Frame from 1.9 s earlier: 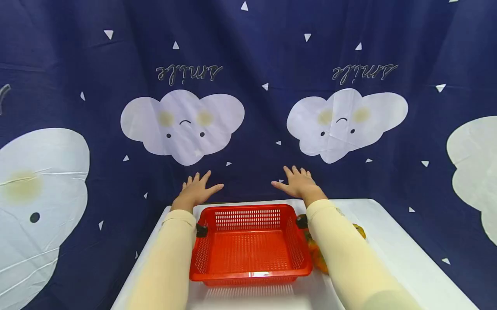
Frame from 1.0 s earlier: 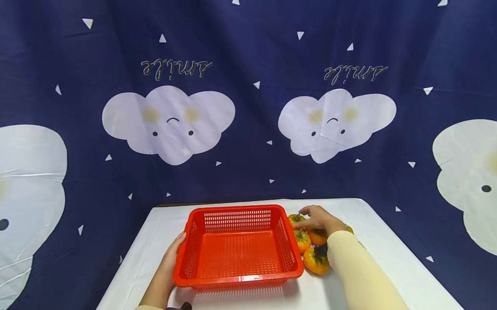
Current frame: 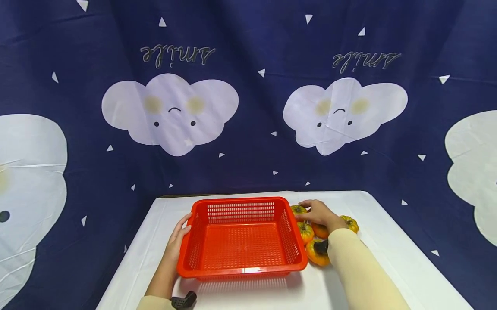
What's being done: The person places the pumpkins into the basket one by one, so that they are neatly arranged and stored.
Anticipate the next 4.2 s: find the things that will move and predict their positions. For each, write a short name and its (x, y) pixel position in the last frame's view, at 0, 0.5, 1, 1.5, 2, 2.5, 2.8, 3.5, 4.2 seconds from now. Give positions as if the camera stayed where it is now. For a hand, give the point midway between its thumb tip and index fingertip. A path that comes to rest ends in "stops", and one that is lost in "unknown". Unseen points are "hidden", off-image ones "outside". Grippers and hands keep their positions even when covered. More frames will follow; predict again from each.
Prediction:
small orange pumpkin: (298, 213) (301, 208) (301, 202) (300, 194) (293, 185) (281, 184) (275, 184) (261, 186) (246, 192)
right hand: (298, 212) (301, 205) (302, 198) (301, 190) (294, 183) (283, 181) (277, 182) (262, 184) (247, 190)

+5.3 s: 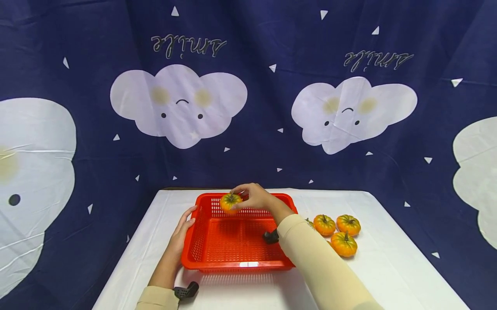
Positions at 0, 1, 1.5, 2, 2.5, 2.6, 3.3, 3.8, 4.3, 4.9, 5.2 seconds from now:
small orange pumpkin: (231, 203) (222, 214) (219, 217) (217, 221) stops
right hand: (232, 202) (223, 212) (219, 216) (217, 220) (216, 222) (217, 222) (218, 218) (238, 189) (295, 179) (306, 213) (306, 221)

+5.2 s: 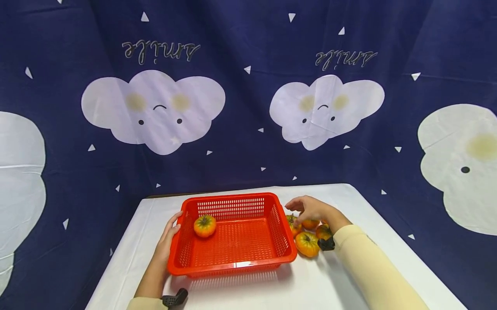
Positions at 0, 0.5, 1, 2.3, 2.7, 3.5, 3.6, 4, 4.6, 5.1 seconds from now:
small orange pumpkin: (294, 225) (293, 225) (293, 224) (291, 212) (292, 208) (294, 200) (294, 200) (293, 192) (276, 187) (250, 191)
right hand: (290, 217) (289, 222) (289, 225) (290, 211) (290, 206) (293, 198) (293, 197) (292, 190) (275, 184) (249, 189)

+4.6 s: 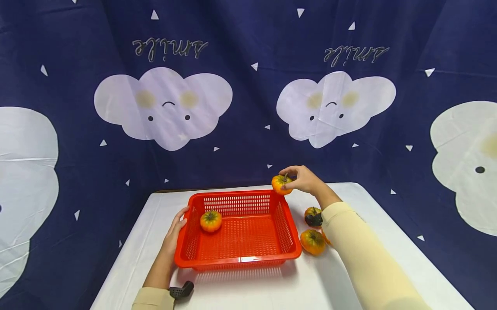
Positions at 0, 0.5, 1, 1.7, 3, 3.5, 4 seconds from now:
small orange pumpkin: (282, 184) (256, 188) (237, 197) (227, 208) (211, 224) (210, 230) (210, 242)
right hand: (281, 182) (255, 186) (236, 195) (224, 206) (209, 223) (206, 228) (206, 241)

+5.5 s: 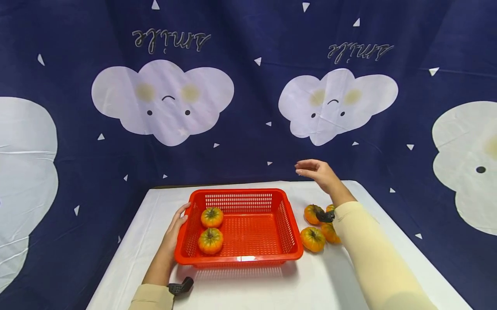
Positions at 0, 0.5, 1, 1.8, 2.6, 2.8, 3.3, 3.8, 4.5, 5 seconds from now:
small orange pumpkin: (314, 214) (314, 214) (314, 214) (315, 204) (297, 183) (287, 180) (268, 181) (254, 187) (242, 202) (235, 209)
right hand: (297, 169) (315, 202) (312, 213) (313, 201) (295, 182) (284, 179) (264, 179) (250, 185) (238, 200) (231, 209)

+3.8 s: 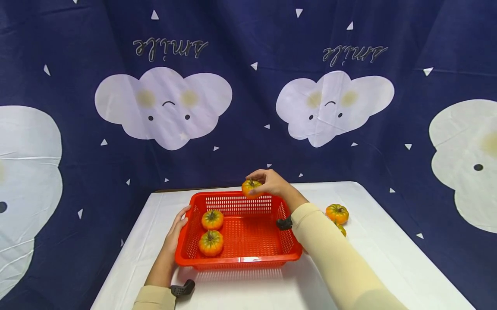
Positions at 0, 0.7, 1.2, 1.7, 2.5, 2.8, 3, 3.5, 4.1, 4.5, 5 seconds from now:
small orange pumpkin: (252, 189) (241, 203) (234, 210) (232, 216) (233, 221) stops
right hand: (249, 187) (237, 202) (230, 210) (229, 216) (230, 220) (231, 215) (237, 205) (283, 180) (315, 226) (315, 237) (313, 239)

